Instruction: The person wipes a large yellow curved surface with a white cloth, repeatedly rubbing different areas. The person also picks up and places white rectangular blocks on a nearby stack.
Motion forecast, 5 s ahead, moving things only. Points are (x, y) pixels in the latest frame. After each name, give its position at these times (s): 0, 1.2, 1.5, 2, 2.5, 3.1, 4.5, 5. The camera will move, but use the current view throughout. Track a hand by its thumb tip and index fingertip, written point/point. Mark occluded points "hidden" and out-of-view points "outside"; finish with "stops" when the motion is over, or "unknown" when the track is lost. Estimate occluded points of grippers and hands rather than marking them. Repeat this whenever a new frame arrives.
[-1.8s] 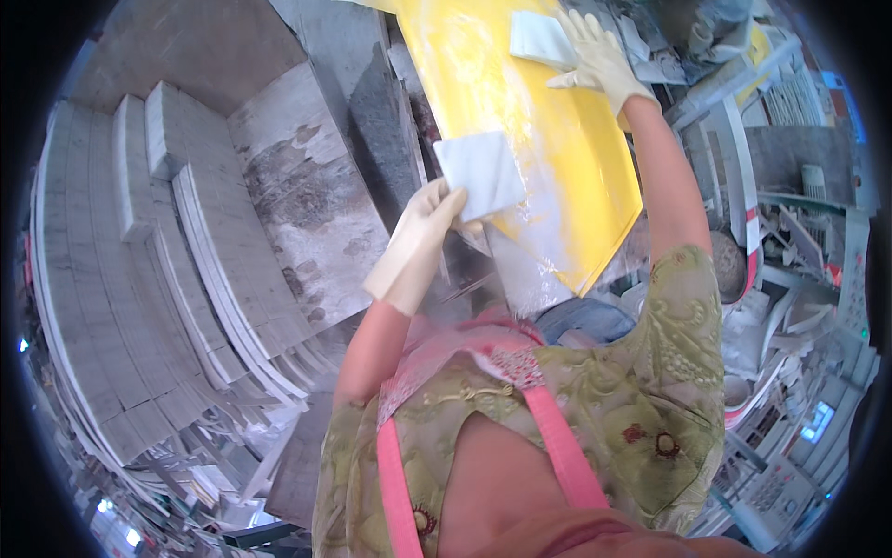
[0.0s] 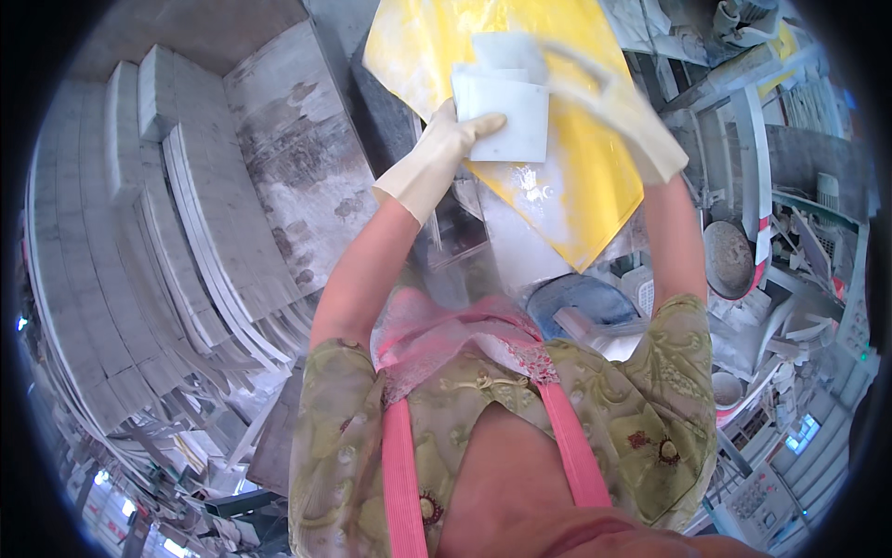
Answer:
stack of white marble tiles: (503, 117) (505, 119) (488, 133) (471, 141) (472, 145) (558, 106) (500, 108) (533, 108)
left hand: (506, 116)/(492, 95) (483, 115)/(467, 99) (471, 135)/(458, 112) (477, 165)/(439, 129) (460, 146)/(450, 121) (556, 139)/(528, 90) (530, 103)/(490, 87) (561, 95)/(519, 84)
right hand: (527, 97)/(523, 42) (550, 69)/(543, 66) (518, 89)/(517, 75) (494, 84)/(512, 62) (579, 76)/(587, 53) (572, 98)/(582, 64) (727, 291)/(745, 293) (749, 265)/(758, 262)

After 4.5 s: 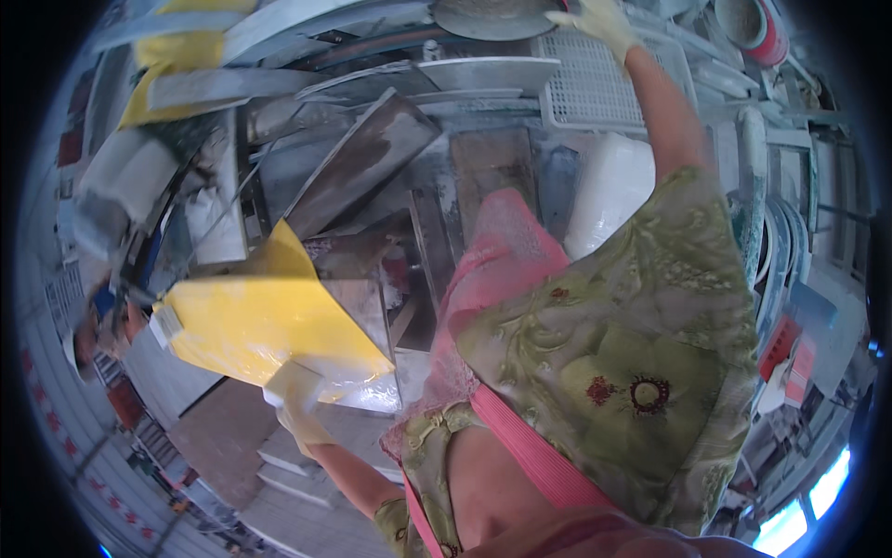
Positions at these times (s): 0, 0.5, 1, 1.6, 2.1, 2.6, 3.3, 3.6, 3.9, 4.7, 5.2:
stack of white marble tiles: (293, 385) (291, 362) (289, 338) (286, 342) (291, 354) (289, 352) (293, 355) (285, 353) (282, 347) (295, 352) (301, 353)
white square marble tile: hidden outside (277, 291) hidden hidden hidden hidden hidden hidden hidden hidden
white square marble tile: hidden hidden hidden hidden hidden hidden outside outside (262, 302) hidden hidden
left hand: (284, 379)/(285, 377) (276, 356)/(281, 357) (272, 331)/(285, 341) (269, 330)/(269, 336) (275, 357)/(268, 360) (295, 345)/(274, 359) (287, 360)/(275, 364) (280, 350)/(266, 352) (283, 359)/(259, 348) (287, 354)/(278, 384) (295, 356)/(285, 387)
right hand: (548, 17)/outside outside (258, 290)/(270, 287) (286, 237)/(292, 238) outside outside outside outside (256, 310)/(258, 303) outside outside

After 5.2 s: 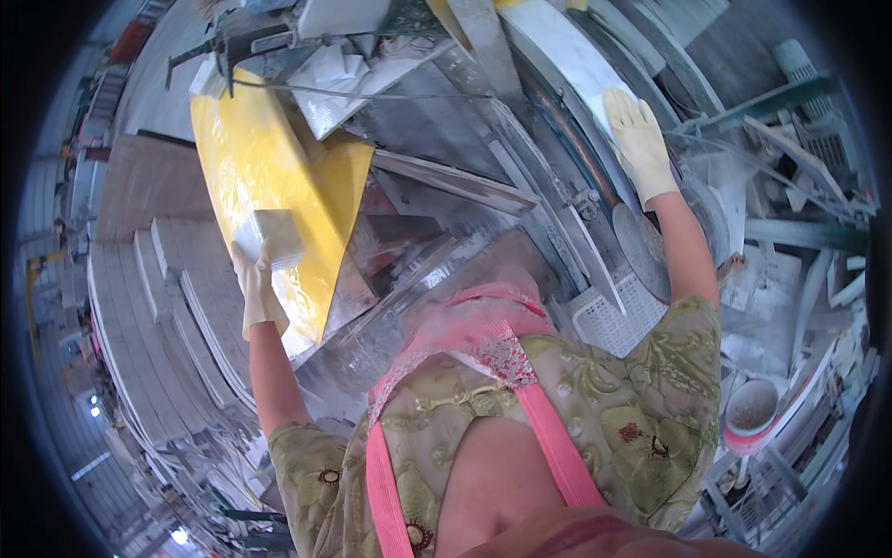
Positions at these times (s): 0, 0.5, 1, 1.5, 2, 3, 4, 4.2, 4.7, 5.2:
stack of white marble tiles: (270, 239) (276, 235) (278, 222) (278, 216) (281, 223) (280, 218) (290, 196) (295, 222) (278, 219) (280, 223)
white square marble tile: (615, 109) (597, 71) (292, 198) hidden hidden hidden hidden hidden hidden hidden
left hand: (266, 239)/(233, 241) (284, 229)/(245, 231) (274, 211)/(267, 220) (307, 216)/(249, 228) (299, 222)/(246, 233) (301, 210)/(251, 228) (304, 198)/(269, 213) (310, 198)/(258, 211) (304, 229)/(257, 210) (299, 235)/(243, 256)
right hand: (620, 132)/(609, 93) (577, 80)/(585, 72) (273, 217)/(284, 194) (405, 113)/(403, 109) (577, 68)/(587, 45) (612, 93)/(618, 77) (317, 201)/(319, 187) (314, 217)/(315, 202) (302, 258)/(300, 231) (270, 181)/(269, 194)

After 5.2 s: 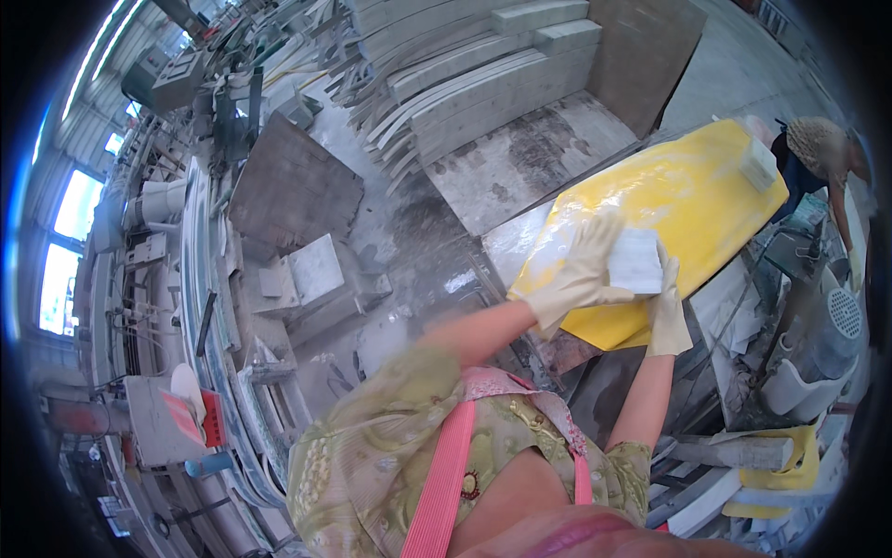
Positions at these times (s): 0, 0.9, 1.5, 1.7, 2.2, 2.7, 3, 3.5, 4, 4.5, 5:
stack of white marble tiles: (636, 262) (631, 260) (632, 258) (639, 257) (645, 261) (642, 270) (631, 288) (617, 276) (560, 170) (503, 68) (589, 73)
left hand: (626, 294)/(617, 218) (616, 263)/(598, 231) (633, 258)/(598, 221) (643, 280)/(640, 213) (632, 281)/(648, 251) (641, 302)/(664, 240) (618, 313)/(662, 256) (595, 297)/(649, 244) (532, 163)/(576, 123) (499, 55)/(512, 66) (588, 55)/(596, 76)
right hand: (673, 256)/(656, 239) (676, 246)/(646, 231) (666, 242)/(644, 233) (668, 245)/(650, 233) (655, 244)/(643, 227) (673, 295)/(675, 287) (637, 317)/(656, 314) (631, 329)/(626, 303) (585, 206)/(583, 201) (537, 64)/(545, 72) (717, 200)/(736, 215)

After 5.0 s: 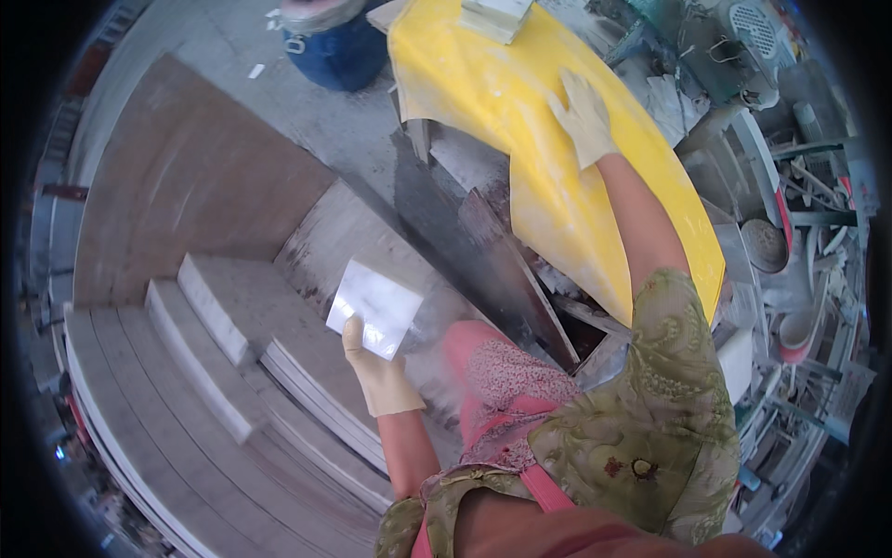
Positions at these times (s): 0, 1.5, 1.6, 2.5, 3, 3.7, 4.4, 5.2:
stack of white marble tiles: (375, 308) outside outside (514, 24) (512, 30) (517, 13) outside outside
left hand: (354, 321)/(357, 287) outside outside outside/(457, 13) outside/(450, 21) outside/(450, 23) outside/(460, 10) outside
right hand: (551, 95)/(564, 70) (537, 95)/(546, 72) (538, 95)/(546, 72) (545, 115)/(553, 101) (543, 110)/(552, 89) (543, 112)/(550, 90) outside outside

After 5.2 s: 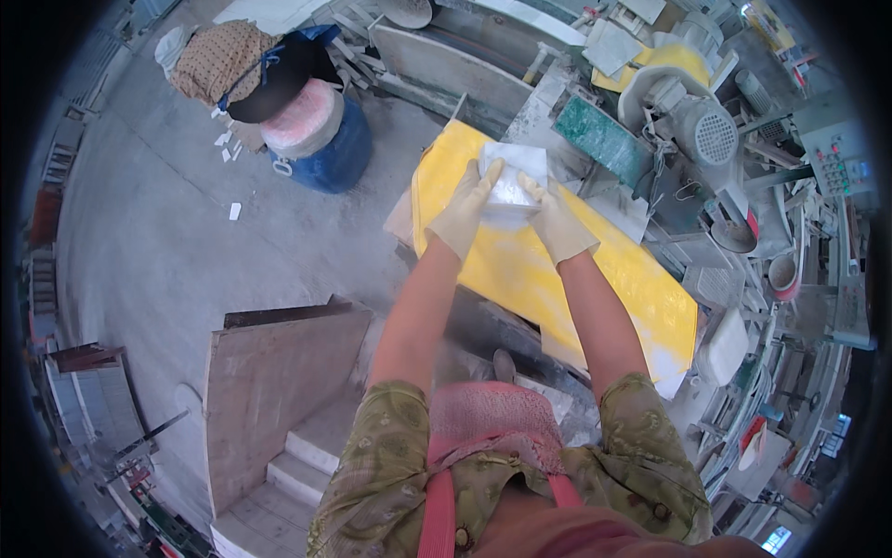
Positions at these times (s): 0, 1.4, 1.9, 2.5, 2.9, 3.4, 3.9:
stack of white marble tiles: (513, 177) (517, 203) stops
left hand: (497, 167)/(488, 154) (441, 192)/(416, 166) (443, 197)/(417, 168) (440, 194)/(415, 167) stops
right hand: (525, 174)/(519, 161) (570, 203)/(581, 184) (553, 225)/(566, 203) stops

